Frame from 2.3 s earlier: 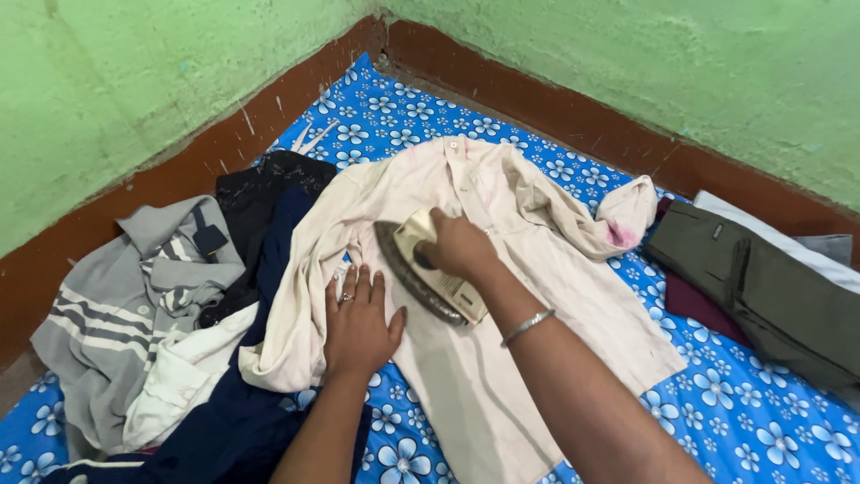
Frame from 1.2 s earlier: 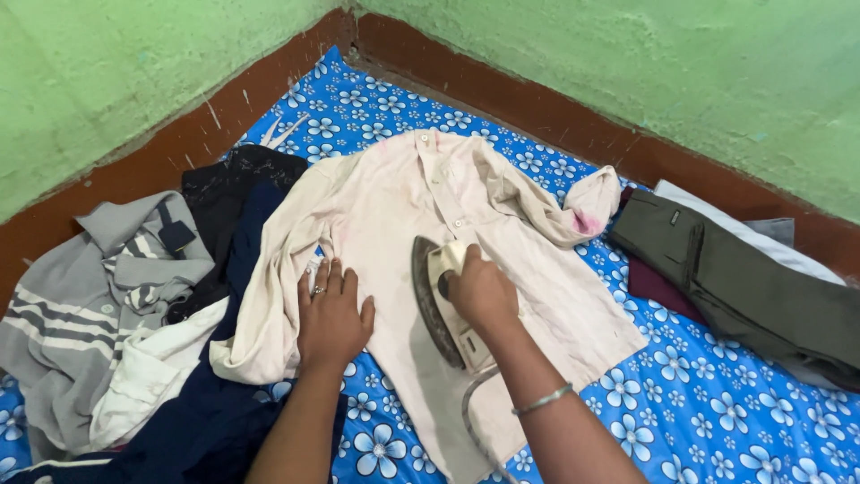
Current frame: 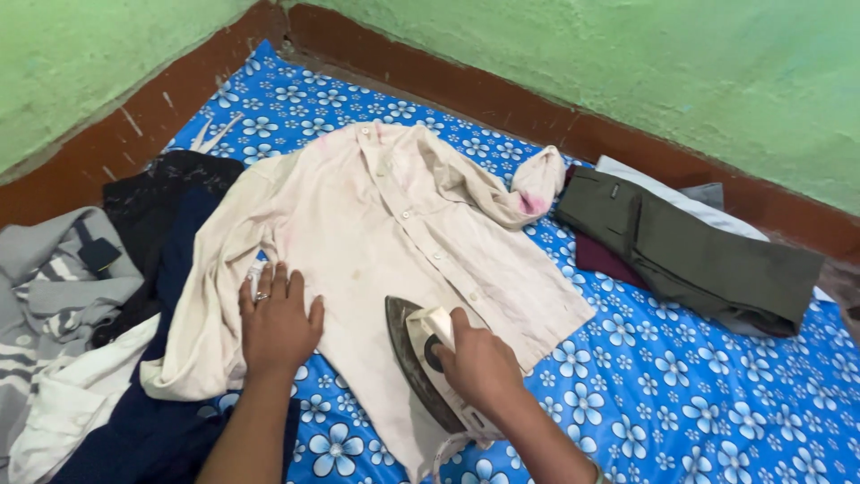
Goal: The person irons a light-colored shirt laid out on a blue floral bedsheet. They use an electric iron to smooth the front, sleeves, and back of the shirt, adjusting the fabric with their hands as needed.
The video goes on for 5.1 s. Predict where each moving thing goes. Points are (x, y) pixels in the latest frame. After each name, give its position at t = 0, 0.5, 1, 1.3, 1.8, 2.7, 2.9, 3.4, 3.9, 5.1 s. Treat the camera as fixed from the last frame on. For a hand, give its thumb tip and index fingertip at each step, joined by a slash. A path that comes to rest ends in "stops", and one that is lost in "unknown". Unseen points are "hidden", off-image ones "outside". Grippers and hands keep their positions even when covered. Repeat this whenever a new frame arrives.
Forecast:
cream electric iron: (438, 368) (458, 375) (458, 375) (458, 375) (471, 376) (556, 340) (551, 338) (521, 338) (516, 297) (493, 294)
cream shirt with pink stains: (399, 265) (399, 265) (428, 264) (435, 276) (453, 292) stops
left hand: (317, 299)/(295, 272) (321, 298)/(305, 268) (402, 396)/(406, 383) (393, 412)/(400, 398) (422, 453)/(430, 409) (493, 404)/(494, 387) (512, 385)/(504, 331) (487, 370)/(474, 321) (492, 378)/(475, 322) (492, 382)/(474, 323)
right hand: (438, 350)/(458, 326) (532, 303)/(540, 290) (622, 328)/(630, 322) (621, 335)/(641, 315) (506, 379)/(511, 339) (581, 347)/(587, 319) (570, 338)/(584, 311) (545, 342)/(547, 302) (533, 294)/(541, 266) (514, 289)/(522, 264)

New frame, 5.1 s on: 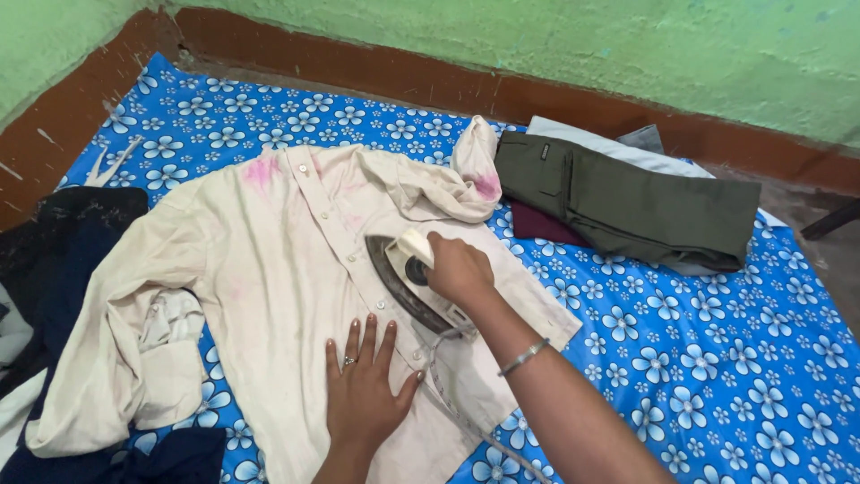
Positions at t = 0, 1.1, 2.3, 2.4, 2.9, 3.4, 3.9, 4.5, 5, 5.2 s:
cream electric iron: (422, 282) (440, 305) (522, 314) (528, 300) (516, 335) (493, 317) (469, 311) (450, 328) (453, 331) (458, 337)
left hand: (418, 374)/(392, 317) (416, 372)/(380, 316) (413, 369)/(380, 320) (413, 368)/(380, 320) (413, 369)/(379, 319) (411, 370)/(379, 318) (411, 368)/(376, 319) (414, 369)/(364, 317) stops
right hand: (429, 275)/(435, 248) (450, 299)/(459, 274) (525, 292)/(550, 279) (531, 277)/(558, 266) (518, 325)/(528, 304) (496, 308)/(505, 279) (468, 301)/(480, 277) (459, 323)/(453, 295) (462, 323)/(457, 295) (471, 329)/(464, 308)

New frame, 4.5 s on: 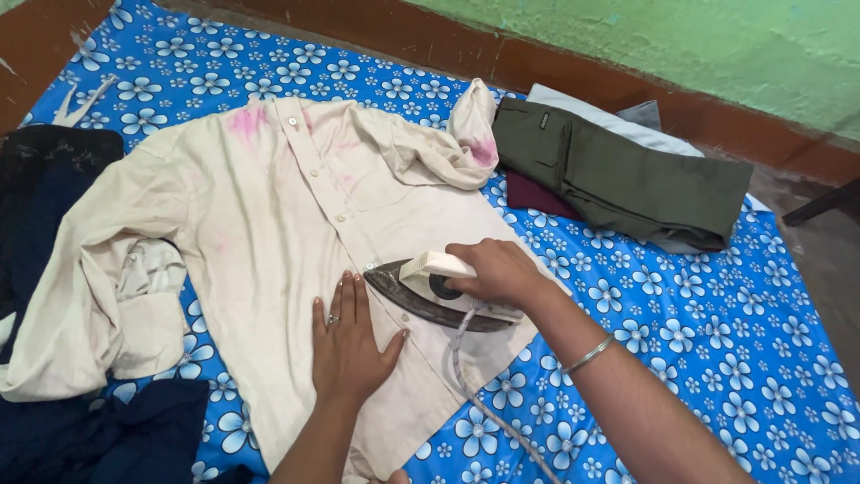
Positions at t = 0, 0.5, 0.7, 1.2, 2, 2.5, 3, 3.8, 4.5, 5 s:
cream electric iron: (441, 292) (443, 295) (448, 301) (442, 269) (412, 252) (432, 242) (435, 215) (400, 205) (387, 203) (393, 206)
right hand: (452, 286)/(447, 257) (455, 286)/(451, 258) (463, 292)/(457, 271) (456, 258)/(455, 236) (428, 241)/(420, 213) (442, 233)/(443, 204) (429, 199)/(445, 175) (398, 190)/(407, 165) (382, 186)/(394, 164) (383, 183)/(401, 163)

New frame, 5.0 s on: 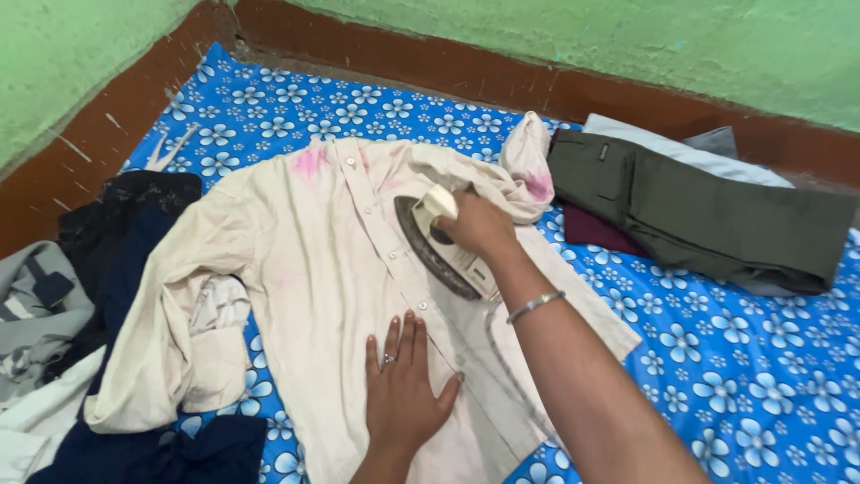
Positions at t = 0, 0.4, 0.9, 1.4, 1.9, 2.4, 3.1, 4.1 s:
cream electric iron: (446, 246) (508, 300) (565, 348) (588, 358) (611, 354) (608, 398) (699, 373) (712, 369)
cream shirt with pink stains: (388, 289) (388, 289) (388, 289) (388, 289) (388, 289) (388, 289) (388, 289) (348, 316)
left hand: (456, 376)/(415, 316) (453, 375)/(415, 316) (456, 376)/(418, 316) (457, 375)/(418, 320) (457, 375)/(418, 321) (456, 377)/(418, 322) (457, 379)/(419, 321) (251, 339)/(251, 333)
right hand: (438, 224)/(455, 204) (497, 270)/(520, 254) (551, 313)/(578, 296) (574, 322)/(604, 304) (596, 318)/(626, 298) (589, 363)/(613, 343) (691, 341)/(736, 328) (454, 398)/(434, 368)

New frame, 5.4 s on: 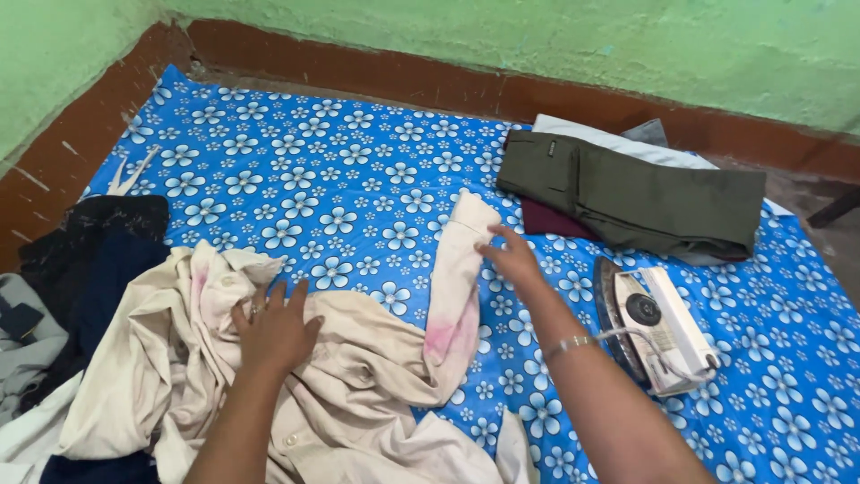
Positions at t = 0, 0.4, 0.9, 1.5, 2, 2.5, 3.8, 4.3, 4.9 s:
cream electric iron: (653, 327) (653, 327) (653, 327) (653, 327) (656, 335) (558, 300) (386, 313) (400, 309) (443, 298)
cream shirt with pink stains: (289, 383) (291, 378) (309, 377) (291, 376) stops
left hand: (321, 320)/(303, 282) (310, 307)/(295, 287) (293, 290)/(282, 288) (357, 319)/(328, 279) (384, 333)/(351, 278) (388, 352)/(337, 283) (371, 343)/(317, 304) stops
right hand: (475, 252)/(484, 235) (540, 228)/(544, 224) (577, 224)/(593, 209) (620, 289)/(636, 264) (659, 335)/(680, 311) (575, 298)/(588, 290) (398, 311)/(399, 287) (410, 301)/(415, 274) (447, 283)/(463, 271)

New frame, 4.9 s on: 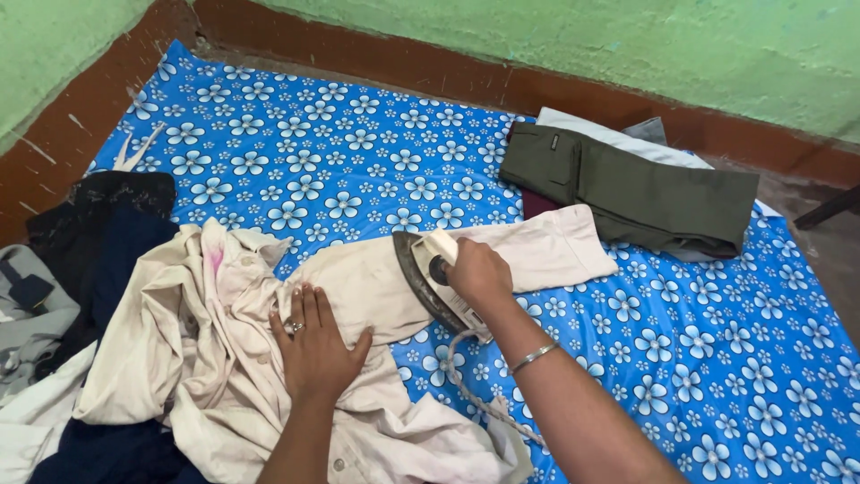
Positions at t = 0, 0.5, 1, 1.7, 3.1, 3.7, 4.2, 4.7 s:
cream electric iron: (442, 282) (468, 277) (480, 283) (496, 275) (552, 280) (564, 280) (497, 280) (469, 283)
left hand: (368, 328)/(315, 289) (367, 329)/(315, 289) (388, 310)/(338, 274) (435, 307)/(405, 265) (434, 308)/(404, 264) (434, 307)/(404, 264) (436, 307)/(403, 265) (430, 307)/(394, 268)
right hand: (444, 269)/(460, 257) (470, 262)/(486, 250) (480, 269)/(497, 260) (494, 260)/(514, 250) (551, 269)/(573, 261) (566, 268)/(590, 259) (495, 274)/(510, 248) (474, 279)/(478, 258)

